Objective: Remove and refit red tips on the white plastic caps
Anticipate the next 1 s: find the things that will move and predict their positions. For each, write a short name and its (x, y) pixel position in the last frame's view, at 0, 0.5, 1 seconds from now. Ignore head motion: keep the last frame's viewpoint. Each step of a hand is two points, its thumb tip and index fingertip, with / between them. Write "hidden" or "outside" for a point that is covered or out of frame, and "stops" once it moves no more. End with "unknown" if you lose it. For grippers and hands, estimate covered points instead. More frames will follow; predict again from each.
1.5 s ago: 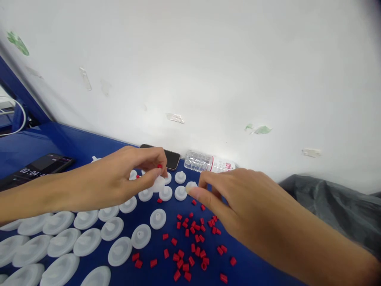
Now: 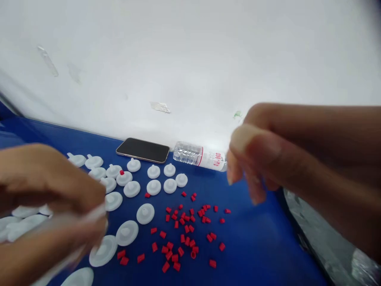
right hand: (224, 122)/(241, 200) (199, 202)/(201, 208) (186, 189)/(194, 201)

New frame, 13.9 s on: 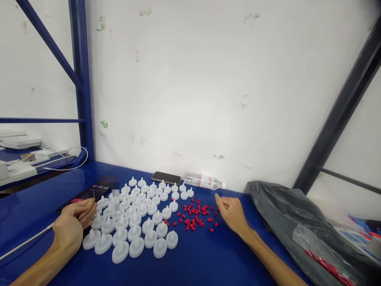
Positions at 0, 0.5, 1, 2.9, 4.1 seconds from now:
white plastic cap: (171, 239) (171, 239) (171, 239) (193, 258) (190, 242)
right hand: (211, 201)/(213, 195) (209, 201)/(213, 199) (209, 208)/(211, 219) (196, 225)/(194, 228) (188, 255)/(189, 247)

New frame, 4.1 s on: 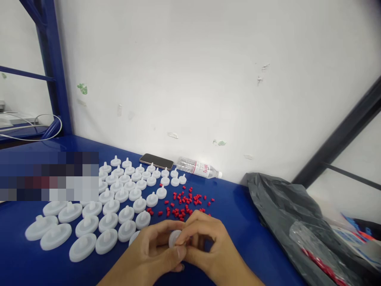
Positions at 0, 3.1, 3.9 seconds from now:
white plastic cap: (175, 239) hidden (221, 199)
white plastic cap: (135, 238) hidden (172, 241)
small red tip: hidden (204, 211) (185, 233)
right hand: (170, 256)/(173, 245) (204, 213)/(209, 216) (175, 244)/(177, 236)

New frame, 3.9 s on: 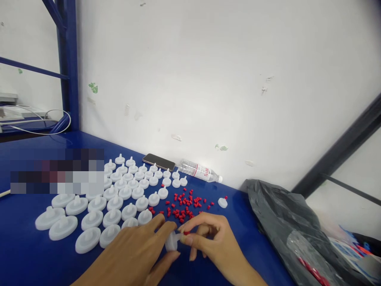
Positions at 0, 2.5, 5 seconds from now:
white plastic cap: (172, 241) hidden (231, 222)
small red tip: (186, 233) hidden (235, 217)
white plastic cap: (110, 236) (138, 255) (182, 255)
left hand: (167, 247)/(174, 238) (122, 245)/(133, 256) unknown
right hand: (176, 242)/(178, 236) (206, 213)/(202, 209) (185, 255)/(185, 268)

